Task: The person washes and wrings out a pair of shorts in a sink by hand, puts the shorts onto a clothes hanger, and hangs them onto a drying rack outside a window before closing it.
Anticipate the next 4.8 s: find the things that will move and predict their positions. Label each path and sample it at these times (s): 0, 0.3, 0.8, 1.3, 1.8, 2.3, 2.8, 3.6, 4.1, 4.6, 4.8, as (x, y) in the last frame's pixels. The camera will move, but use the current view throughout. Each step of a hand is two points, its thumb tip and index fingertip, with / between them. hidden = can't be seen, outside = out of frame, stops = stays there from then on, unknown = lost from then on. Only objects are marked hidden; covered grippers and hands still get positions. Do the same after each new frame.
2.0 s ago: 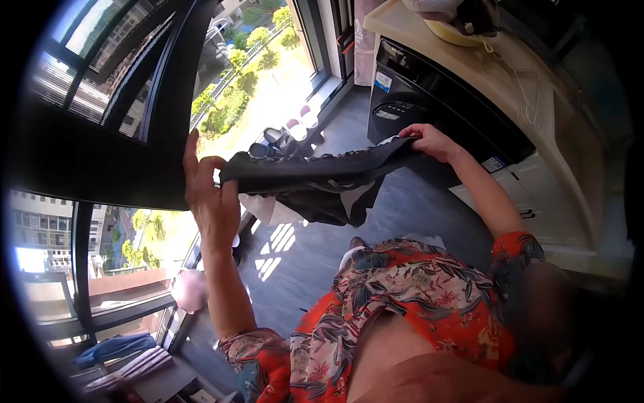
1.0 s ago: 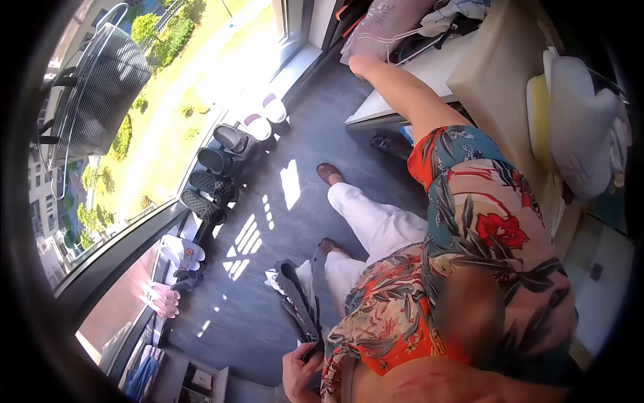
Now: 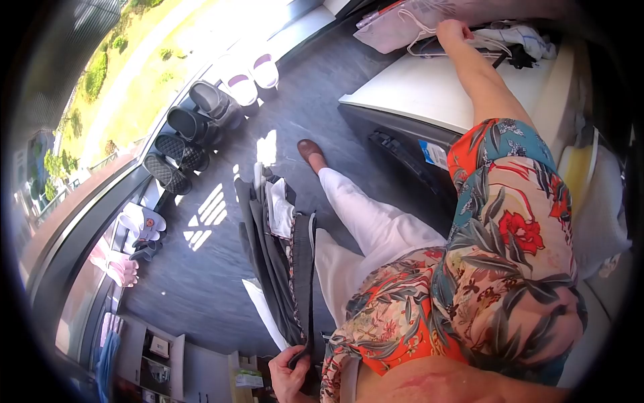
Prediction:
black shorts with white pockets: (280, 262) (278, 282) (295, 283) (279, 292) (257, 304) (264, 273) (303, 307) (275, 338) (292, 331) (302, 336) (306, 336)
white wire clothes hanger: (448, 42) (440, 52) (429, 40) (402, 89) (328, 216) (332, 279) (333, 286) (296, 330) (303, 338) (303, 337) (319, 353)
left hand: (304, 353)/(306, 350) (304, 360)/(305, 356) (292, 352)/(291, 346) unknown
right hand: (452, 34)/(455, 34) (457, 63)/(460, 60) (433, 57)/(436, 57) unknown

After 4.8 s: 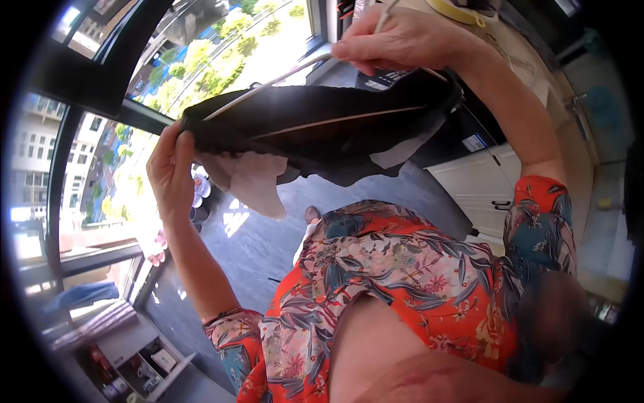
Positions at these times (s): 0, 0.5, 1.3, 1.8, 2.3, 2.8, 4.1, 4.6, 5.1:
black shorts with white pockets: (322, 136) (320, 118) (127, 134) (56, 150) (67, 146) (79, 141) (50, 158) (43, 144) (42, 156)
white wire clothes hanger: (327, 76) (300, 68) (77, 50) hidden hidden hidden hidden hidden hidden
left hand: (191, 134)/(190, 121) (255, 72)/(248, 51) (62, 87)/(63, 87) unknown
right hand: (335, 52)/(371, 75) (268, 60)/(297, 67) unknown

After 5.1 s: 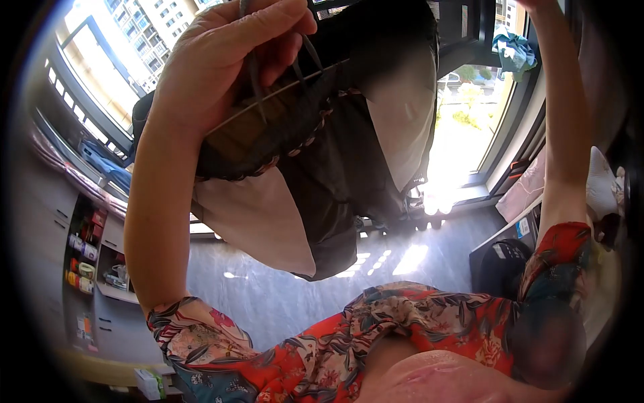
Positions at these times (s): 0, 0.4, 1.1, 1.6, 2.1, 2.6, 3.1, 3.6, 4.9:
black shorts with white pockets: (317, 156) (312, 165) (297, 168) (300, 150) (300, 148) (306, 142) (290, 136) (294, 133) (298, 145)
white wire clothes hanger: (292, 71) (292, 71) (292, 71) (292, 71) (276, 3) (272, 5) (252, 9) outside (301, 12)
left hand: outside/(294, 20) outside outside outside outside outside (170, 105)/(173, 72) (227, 6)/outside (269, 4)/outside
right hand: outside (376, 75)/(360, 68) (293, 0)/(295, 10) outside outside outside outside outside outside

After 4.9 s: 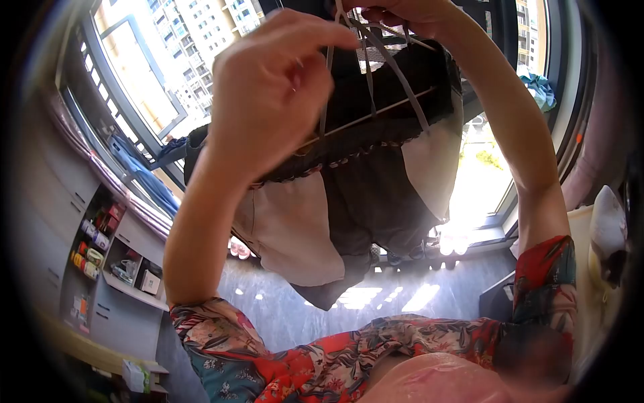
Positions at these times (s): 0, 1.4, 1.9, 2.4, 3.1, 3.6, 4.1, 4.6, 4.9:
black shorts with white pockets: (337, 181) (341, 171) (347, 159) (286, 149) (342, 175) (344, 170) (347, 175) (340, 170) (338, 166)
white wire clothes hanger: (347, 60) (364, 44) stops
left hand: (324, 56)/(344, 44) outside (156, 29)/(166, 17) (475, 145)/(519, 130) (372, 30)/(369, 24) (353, 24)/(363, 16) (336, 39)/(354, 30) (316, 7)/outside outside
right hand: (341, 1)/outside (436, 7)/(429, 14) outside (384, 83)/(384, 64) outside (435, 71)/(417, 33) (394, 18)/(381, 8) (349, 21)/(344, 24) (341, 6)/(331, 9)

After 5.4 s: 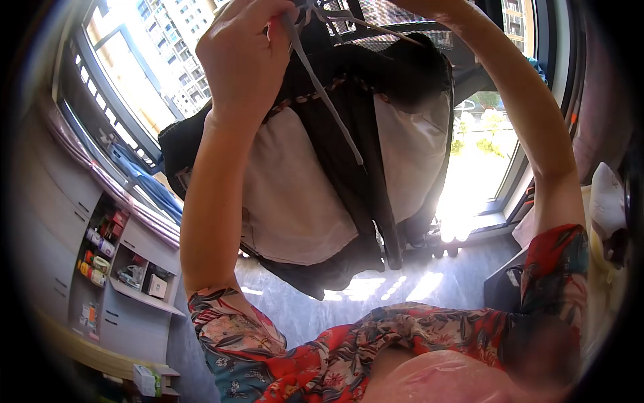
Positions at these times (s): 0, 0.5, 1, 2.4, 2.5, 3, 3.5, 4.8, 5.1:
white wire clothes hanger: (332, 30) (332, 30) (332, 30) (332, 30) (332, 30) (332, 30) (332, 30) (320, 35) (325, 42)
left hand: (281, 15)/(289, 5) outside (332, 14)/(335, 17) (300, 18)/(304, 10) (302, 14)/(306, 9) outside outside (193, 159)/(187, 134) (185, 162)/(180, 136)
right hand: outside outside outside (312, 7)/outside (315, 5)/(310, 1) outside outside (415, 9)/(419, 17) (436, 37)/(418, 31)

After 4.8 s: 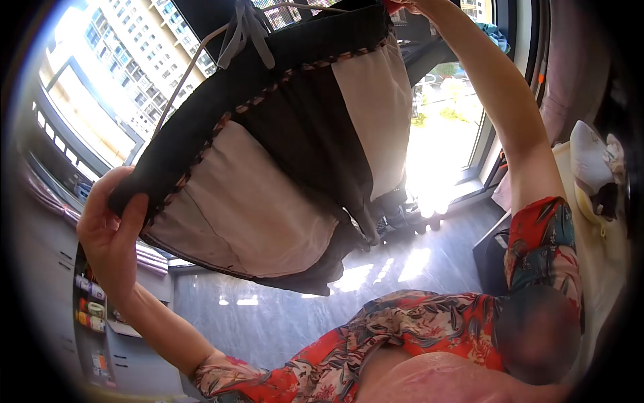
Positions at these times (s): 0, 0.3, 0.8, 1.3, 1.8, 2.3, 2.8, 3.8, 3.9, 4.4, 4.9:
black shorts with white pockets: (287, 156) (283, 164) (262, 173) (264, 173) (255, 197) (304, 213) (351, 301) (335, 329) (325, 325) (315, 310) (309, 303)
white wire clothes hanger: (247, 30) (250, 38) (218, 47) (212, 47) (227, 35) (355, 110) (380, 315) (376, 319) (364, 312) (356, 267) (358, 258)
left hand: (138, 197)/(126, 171) (132, 201)/(122, 175) (129, 198)/(107, 176) (122, 208)/(106, 186) (123, 180)/(126, 165) (226, 179)/(225, 166) (307, 307)/(303, 300) (293, 336)/(289, 322) (283, 328)/(278, 315) (256, 316)/(253, 302) (258, 305)/(257, 292)
right hand: outside (382, 10)/(362, 7) (386, 8)/(373, 10) outside outside (406, 73)/(417, 101) (403, 327)/(395, 306) (407, 320)/(401, 313) (400, 313)/(393, 305) (408, 253)/(399, 252) (417, 235)/(400, 236)

